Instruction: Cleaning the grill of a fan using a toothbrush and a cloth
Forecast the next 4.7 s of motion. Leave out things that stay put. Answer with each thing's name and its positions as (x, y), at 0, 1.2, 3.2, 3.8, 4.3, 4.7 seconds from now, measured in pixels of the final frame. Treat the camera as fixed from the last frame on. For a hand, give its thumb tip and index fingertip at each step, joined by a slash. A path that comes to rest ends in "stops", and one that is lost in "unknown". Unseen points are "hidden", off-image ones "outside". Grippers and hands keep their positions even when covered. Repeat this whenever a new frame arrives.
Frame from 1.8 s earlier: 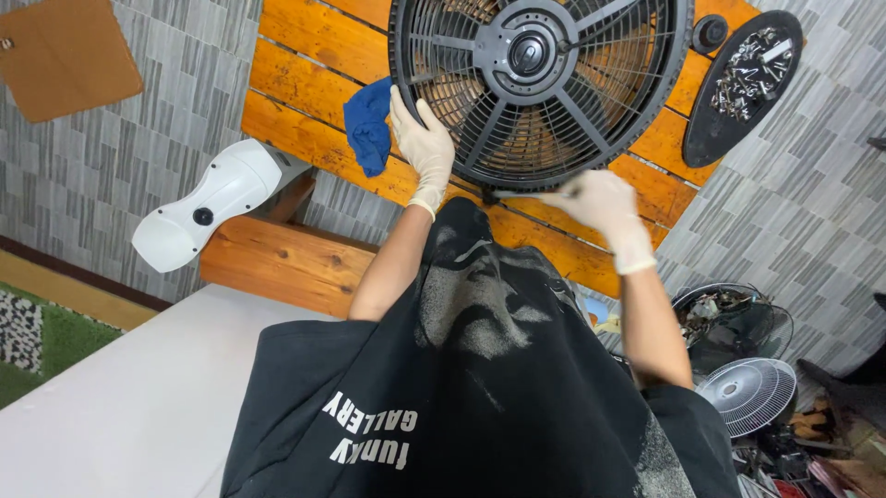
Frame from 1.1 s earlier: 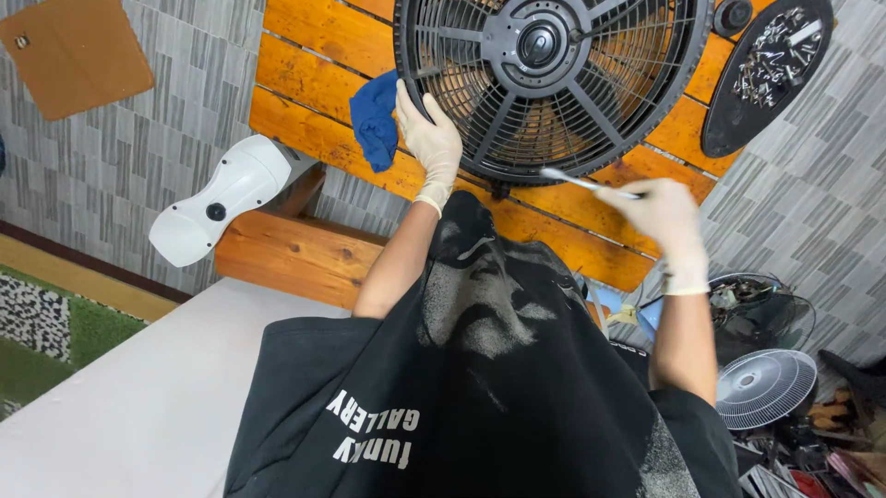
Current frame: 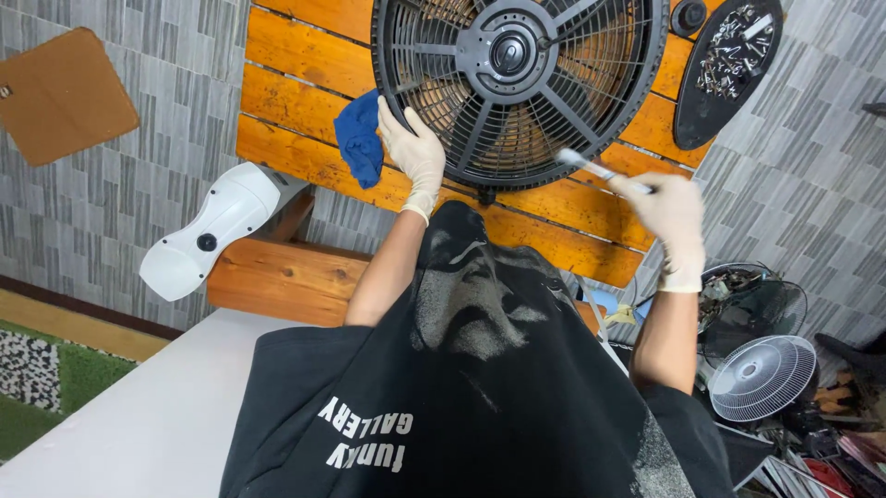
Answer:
white and light blue toothbrush: (604, 173) (591, 145) hidden (594, 184) (595, 149) (596, 108)
left hand: (404, 109)/(377, 96) (442, 102)/(402, 77) (490, 166)/(504, 117) (507, 166)/(508, 121) (505, 166)/(520, 119) (511, 172)/(527, 125)
right hand: (610, 182)/(622, 188) (597, 159)/(602, 170) unknown

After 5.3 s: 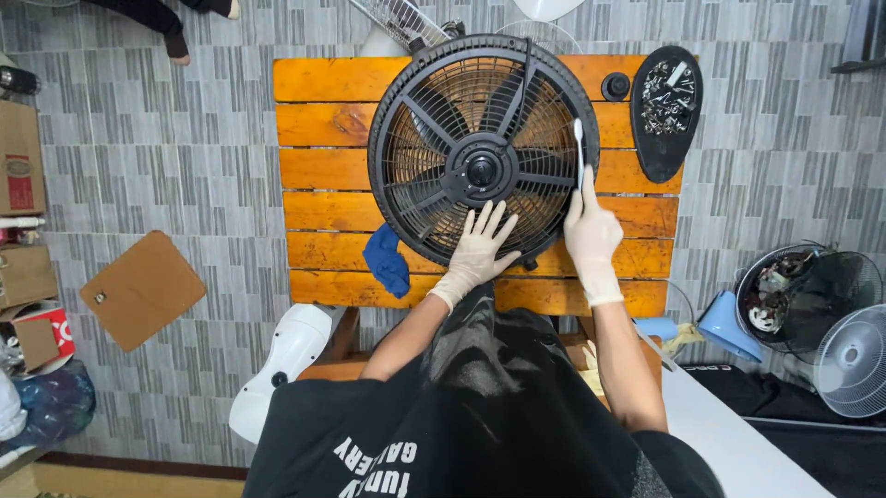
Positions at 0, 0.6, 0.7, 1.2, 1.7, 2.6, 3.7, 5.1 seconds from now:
white and light blue toothbrush: (580, 159) (570, 123) (588, 145) (569, 147) (561, 138) (537, 160) (535, 135) (520, 163)
right hand: (573, 193)/(585, 165) (580, 158)/(581, 128) (594, 178)/(596, 150) (576, 185)/(576, 154) (575, 172)/(570, 144) (554, 191)/(550, 164) (544, 167)/(543, 139) (527, 193)/(526, 165)

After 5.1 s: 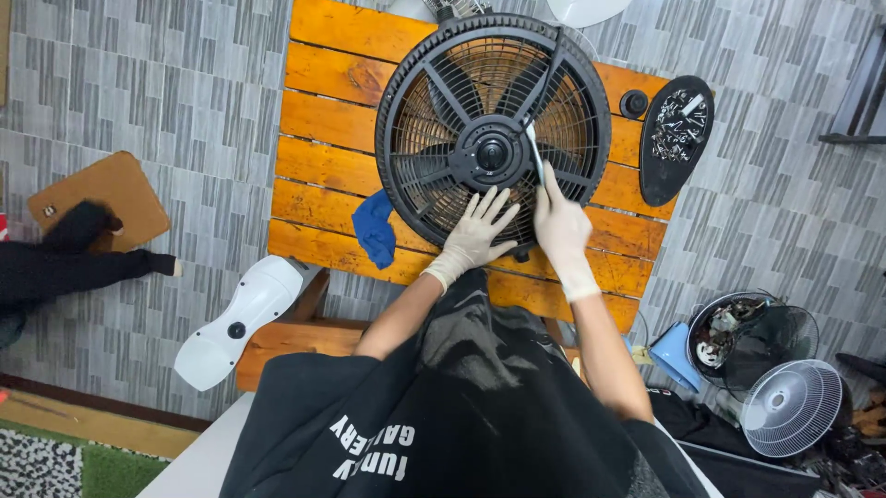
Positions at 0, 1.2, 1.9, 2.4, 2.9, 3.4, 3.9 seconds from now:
white and light blue toothbrush: (537, 159) (561, 207) (569, 216) (577, 213) (619, 264) (572, 252) (595, 251)
blue and orange handled screwdriver: hidden (193, 408) (193, 408) (193, 408) (170, 361) (187, 270) (592, 300)
left hand: (518, 245)/(521, 205) (521, 244)/(520, 207) (292, 346)/(297, 350) (275, 357)/(288, 369) (299, 240)/(303, 249) (288, 263)/(306, 272) (512, 278)/(503, 278)
right hand: (537, 190)/(542, 162) (564, 235)/(569, 212) (571, 241)/(572, 241) (578, 238)/(577, 236) (613, 279)/(608, 296) (560, 277)/(579, 268) (614, 278)/(617, 254)

